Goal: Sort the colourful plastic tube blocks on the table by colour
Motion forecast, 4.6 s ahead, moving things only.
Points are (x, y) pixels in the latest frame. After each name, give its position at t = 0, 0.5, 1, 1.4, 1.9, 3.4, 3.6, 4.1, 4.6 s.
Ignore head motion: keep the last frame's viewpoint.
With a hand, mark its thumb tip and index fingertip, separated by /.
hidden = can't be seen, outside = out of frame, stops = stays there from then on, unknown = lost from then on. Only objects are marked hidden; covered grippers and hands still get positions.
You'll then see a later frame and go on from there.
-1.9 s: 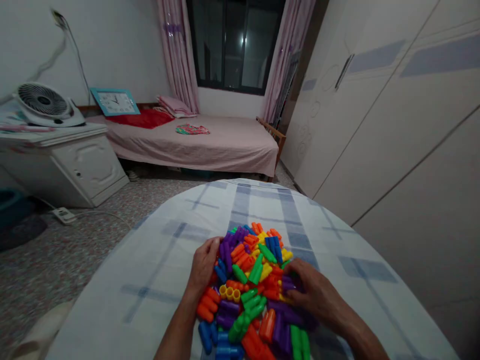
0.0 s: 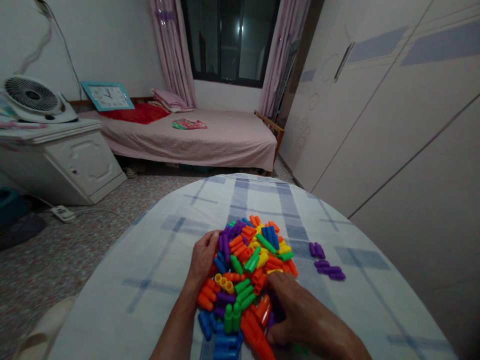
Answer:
purple tube block: (284, 288) (285, 272) (317, 271) (317, 271) (317, 271) (317, 271) (317, 271) (317, 271) hidden
purple tube block: (277, 319) (277, 319) (270, 319) (286, 333) (286, 333) (319, 254) (306, 246) stops
blue tube block: hidden hidden hidden hidden (302, 350) hidden (321, 263) (319, 250) (319, 250)
purple tube block: hidden hidden hidden outside outside outside outside (275, 356) (302, 246)
right hand: (275, 334)/(271, 302) (283, 278)/(275, 275) (280, 327)/(266, 297) (283, 305)/(266, 289) (304, 282)/(292, 263) (313, 257)/(312, 246) (312, 264)/(308, 250) outside/(276, 353) (301, 269)/(295, 249)

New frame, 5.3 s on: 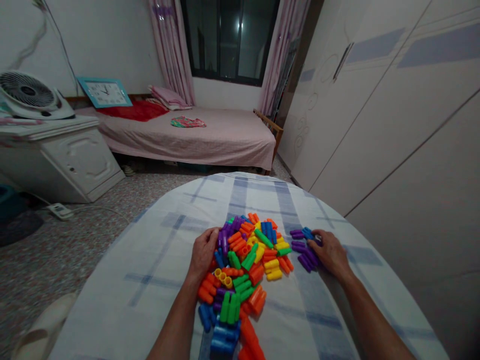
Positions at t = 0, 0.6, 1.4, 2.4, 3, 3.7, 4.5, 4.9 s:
blue tube block: (308, 234) (285, 225) hidden hidden hidden (257, 189) stops
blue tube block: (269, 231) (269, 231) (272, 236) (265, 244) (265, 206) (257, 203) stops
blue tube block: hidden hidden (245, 219) (245, 219) (245, 219) (247, 220) (261, 201) (265, 204)
right hand: (311, 238)/(312, 233) (283, 227)/(277, 216) (275, 244)/(266, 229) (265, 238)/(261, 232) (264, 205)/(266, 199) (257, 227)/(251, 216) (258, 206)/(256, 191) (253, 239)/(248, 238)

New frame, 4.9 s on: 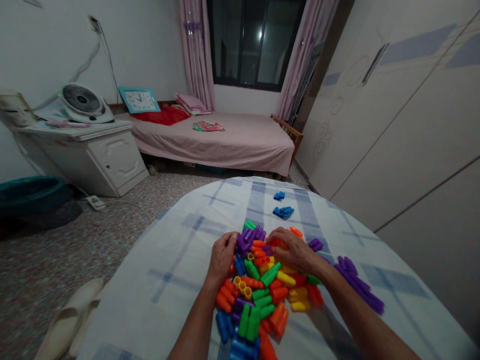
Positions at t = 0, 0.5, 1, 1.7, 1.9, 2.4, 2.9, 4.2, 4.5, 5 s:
blue tube block: (240, 265) (240, 265) (238, 261) (257, 226) (250, 229) (244, 231) (267, 203) (277, 211) hidden hidden
blue tube block: hidden hidden hidden (237, 281) (237, 281) (237, 281) (237, 281) (246, 263) (279, 213) (276, 215)
purple tube block: (241, 244) (237, 247) (224, 255) stops
left hand: (237, 234)/(243, 234) (232, 232)/(240, 235) (211, 228)/(225, 232) (214, 228)/(226, 233) stops
right hand: (273, 249)/(267, 247) (251, 263)/(245, 252) (244, 264)/(240, 260) (258, 231)/(251, 225) (254, 228)/(248, 224) (242, 237)/(241, 228) (264, 208)/(264, 199) (245, 277)/(238, 255) (274, 211)/(275, 201) (335, 273)/(332, 260)

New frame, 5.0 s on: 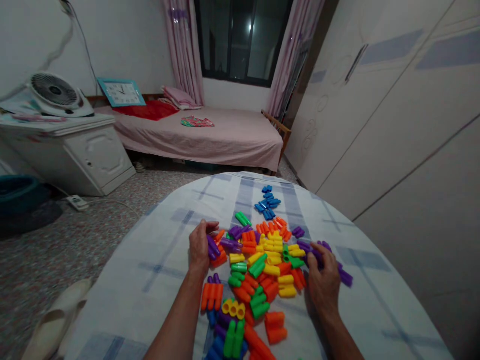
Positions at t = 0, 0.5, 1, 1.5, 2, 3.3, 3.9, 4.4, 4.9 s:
bunch of blue tube blocks: (217, 348) (217, 348) (217, 348) (217, 330) (217, 313) (220, 293) (207, 343) (221, 289) (237, 252)
green tube block: (234, 339) (234, 339) (234, 339) (233, 331) outside stops
yellow tube block: (234, 309) (234, 309) (234, 309) (234, 309) (234, 309) (236, 311) (227, 327) stops
left hand: (205, 221)/(215, 225) (216, 224)/(224, 229) (227, 246)/(229, 242) (236, 355)/(226, 304) (217, 346)/(223, 330) (239, 323)/(228, 308) (220, 334)/(221, 301) (223, 297)/(217, 286) unknown
right hand: (313, 255)/(311, 245) (301, 255)/(295, 249) (309, 266)/(303, 253) (314, 270)/(307, 257) (315, 271)/(304, 259) stops

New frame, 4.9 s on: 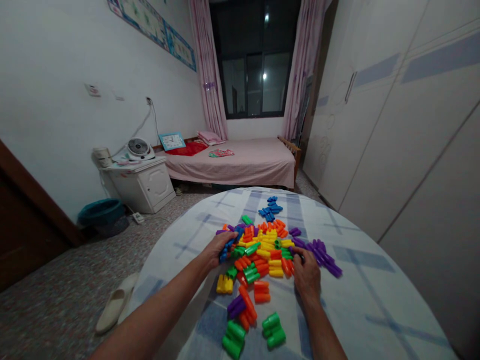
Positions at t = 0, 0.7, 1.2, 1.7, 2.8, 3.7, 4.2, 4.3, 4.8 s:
bunch of blue tube blocks: (238, 241) (254, 218) stops
green tube block: (247, 220) (247, 220) (246, 221) (239, 227) (237, 232) (187, 242) (187, 242) (187, 242) hidden
green tube block: hidden hidden hidden (233, 237) hidden (191, 249) (191, 249) (191, 249) hidden
green tube block: (233, 272) (233, 272) (233, 272) (233, 272) (233, 272) (233, 272) (234, 273) (232, 268) (190, 243)

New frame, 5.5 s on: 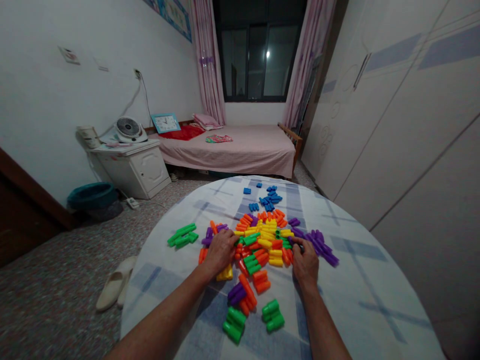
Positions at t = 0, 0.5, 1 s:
left hand: (236, 248)/(241, 244) (240, 237)/(239, 233) (252, 247)/(257, 241)

